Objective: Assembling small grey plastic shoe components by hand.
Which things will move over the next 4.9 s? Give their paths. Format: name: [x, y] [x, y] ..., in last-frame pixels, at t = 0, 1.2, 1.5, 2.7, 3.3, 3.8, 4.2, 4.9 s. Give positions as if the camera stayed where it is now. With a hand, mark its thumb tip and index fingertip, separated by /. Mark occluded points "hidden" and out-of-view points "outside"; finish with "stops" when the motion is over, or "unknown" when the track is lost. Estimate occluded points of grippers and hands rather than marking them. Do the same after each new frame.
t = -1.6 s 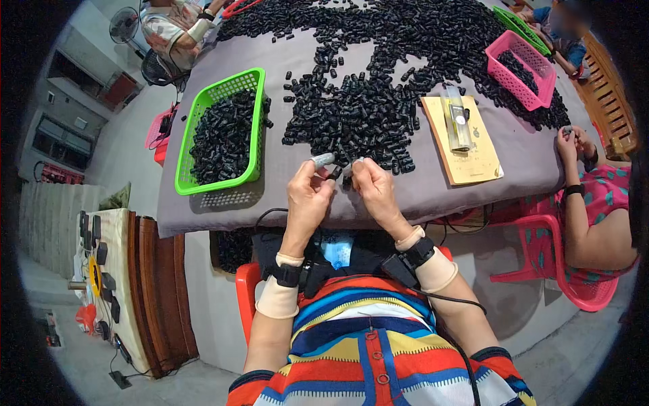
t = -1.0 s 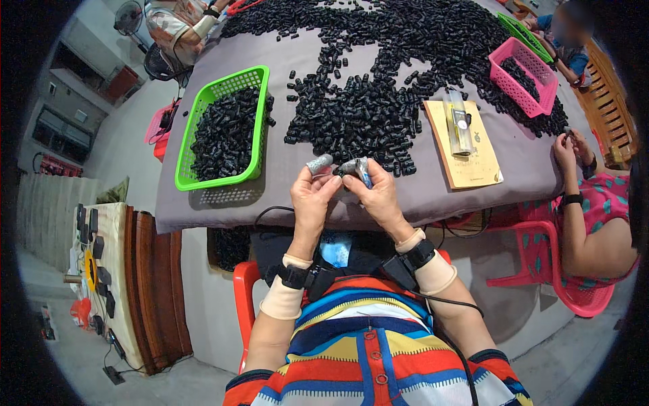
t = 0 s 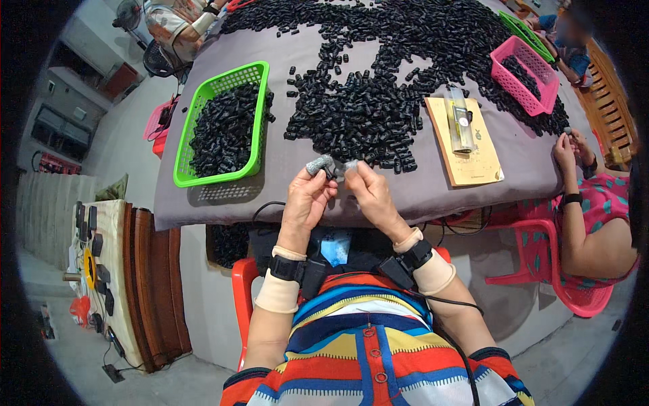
small trimming blade with blue wrapped handle: [346, 168] [332, 180] [332, 179] [331, 181] [330, 181] [336, 178] [349, 168] [357, 161]
left hand: [321, 170]/[326, 160] [322, 177]/[328, 167] [322, 177]/[328, 167] [322, 178]/[329, 168] [322, 178]/[329, 169] [322, 176]/[329, 169] [229, 131]/[223, 120] [334, 177]/[329, 161]
right hand: [344, 177]/[350, 179] [334, 186]/[343, 189] [334, 186]/[342, 189] [332, 186]/[341, 188] [332, 186]/[342, 188] [338, 185]/[346, 189] [351, 167]/[356, 180] [358, 160]/[360, 176]

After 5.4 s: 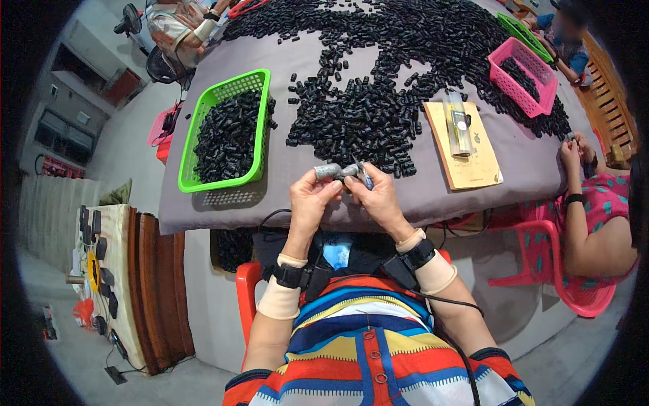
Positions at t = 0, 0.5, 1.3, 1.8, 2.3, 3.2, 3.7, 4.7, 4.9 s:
small trimming blade with blue wrapped handle: [359, 171] [351, 169] [334, 183] [332, 184] [333, 184] [332, 185] [331, 185] [348, 177] [354, 174]
small black plastic part: [339, 178] [334, 177] [328, 178] [328, 179] [329, 179] [328, 180] [328, 180] [329, 184] [245, 146]
left hand: [338, 182]/[335, 169] [327, 177]/[333, 166] [325, 182]/[329, 170] [325, 182]/[330, 171] [326, 181]/[333, 171] [325, 182]/[332, 172] [325, 183]/[332, 172] [322, 177]/[328, 168] [257, 145]/[254, 133]
right hand: [345, 181]/[352, 183] [345, 178]/[352, 181] [336, 190]/[345, 191] [334, 189]/[344, 191] [333, 188]/[344, 191] [333, 191]/[345, 193] [331, 190]/[343, 193] [350, 179]/[356, 189] [357, 168]/[363, 187]

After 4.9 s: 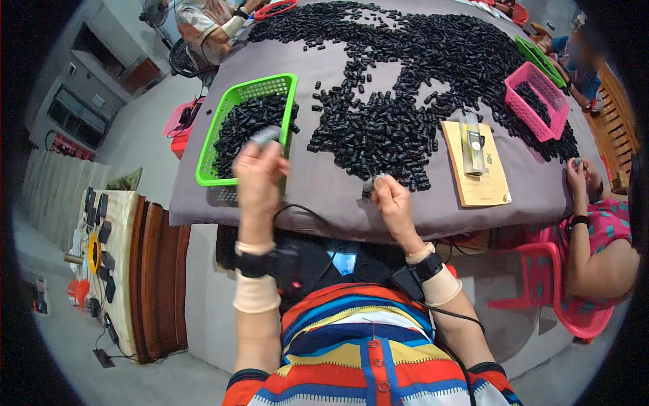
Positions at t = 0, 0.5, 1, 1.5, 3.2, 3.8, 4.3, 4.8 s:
small trimming blade with blue wrapped handle: [372, 184] [382, 178] [377, 181] [372, 184] [371, 186] [371, 184] [351, 192] [351, 192]
small black plastic part: hidden [363, 187] [357, 185] [354, 184] [355, 188] [355, 188] [345, 185] [346, 185]
left hand: [282, 146]/[280, 134] [367, 192]/[358, 184] [358, 196]/[357, 179] [351, 187]/[352, 175] [350, 192]/[354, 182] [351, 190]/[357, 180] [338, 186]/[346, 175] [341, 188]/[347, 177]
right hand: [376, 179]/[379, 197] [392, 169]/[385, 189] [365, 186]/[371, 188] [360, 192]/[367, 193] [360, 190]/[371, 191] [364, 189]/[372, 188] [355, 197]/[362, 200] [353, 197]/[360, 199]

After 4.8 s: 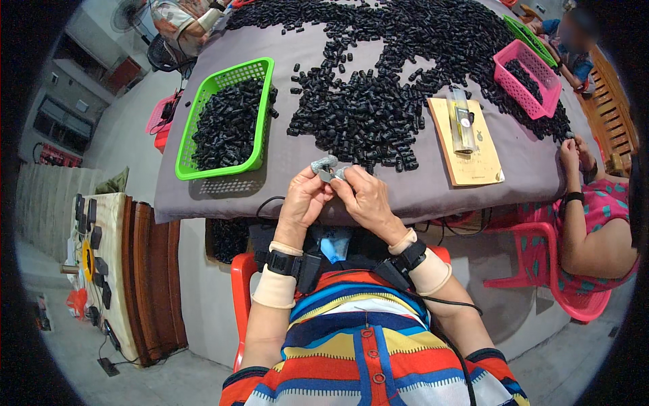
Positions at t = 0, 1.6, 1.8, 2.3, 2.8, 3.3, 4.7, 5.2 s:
small trimming blade with blue wrapped handle: [334, 176] [332, 175] [332, 175] [333, 174] [371, 154] [371, 152] [338, 173] [337, 174]
small black plastic part: hidden hidden hidden hidden hidden [358, 172] [331, 167] [331, 168]
left hand: [324, 172]/[330, 160] [323, 174]/[330, 164] [323, 174]/[330, 165] [325, 171]/[332, 164] [227, 121]/[221, 113] [347, 178]/[356, 168] [328, 171]/[332, 158] [327, 172]/[332, 159]

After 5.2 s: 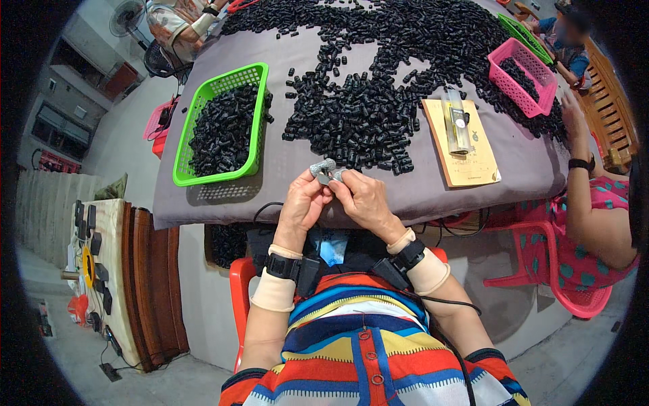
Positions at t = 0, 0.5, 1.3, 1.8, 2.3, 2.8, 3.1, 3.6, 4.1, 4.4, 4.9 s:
small trimming blade with blue wrapped handle: [332, 178] [330, 176] [331, 176] [344, 167] [342, 171] [340, 169] [330, 181] [337, 174] [374, 152] [368, 155] [365, 154]
left hand: [322, 176]/[328, 163] [324, 176]/[329, 164] [323, 176]/[328, 166] [318, 174]/[326, 166] [323, 178]/[327, 167] [319, 175]/[325, 164] [318, 176]/[323, 164] [316, 172]/[320, 161] [294, 143]/[294, 136] [354, 167]/[340, 169] [347, 173]/[344, 165]
right hand: [333, 183]/[343, 186] [332, 182]/[341, 185] [332, 183]/[342, 186] [342, 173]/[352, 179] [336, 177]/[349, 178] [340, 178]/[350, 182] [334, 186]/[345, 188] [339, 181]/[348, 186] [378, 152]/[376, 166] [373, 154]/[369, 162] [362, 159]/[369, 168]

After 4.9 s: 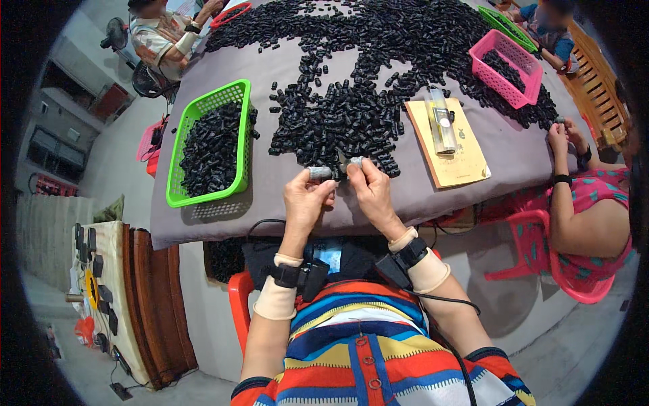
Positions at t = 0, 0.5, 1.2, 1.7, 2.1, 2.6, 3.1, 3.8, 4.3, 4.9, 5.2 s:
small trimming blade with blue wrapped handle: [350, 162] [342, 173] [324, 183] [320, 189] [325, 183] [332, 180] [337, 180] [327, 183] [320, 190] stops
small black plastic part: [336, 177] [325, 180] [316, 183] [315, 182] [314, 185] [320, 184] [324, 184] [317, 184] stops
left hand: [334, 183]/[331, 175] [325, 187]/[322, 173] [307, 183]/[311, 174] [309, 187]/[313, 176] [309, 185]/[314, 174] [317, 191]/[321, 178] [318, 191]/[319, 179] [310, 187]/[315, 176] stops
right hand: [348, 168]/[355, 176] [332, 184]/[340, 180] [330, 187]/[339, 191] [325, 194]/[335, 194] [326, 191]/[336, 192] [326, 189]/[338, 188] [328, 185]/[339, 184] [327, 190]/[337, 190] [323, 197]/[331, 196] stops

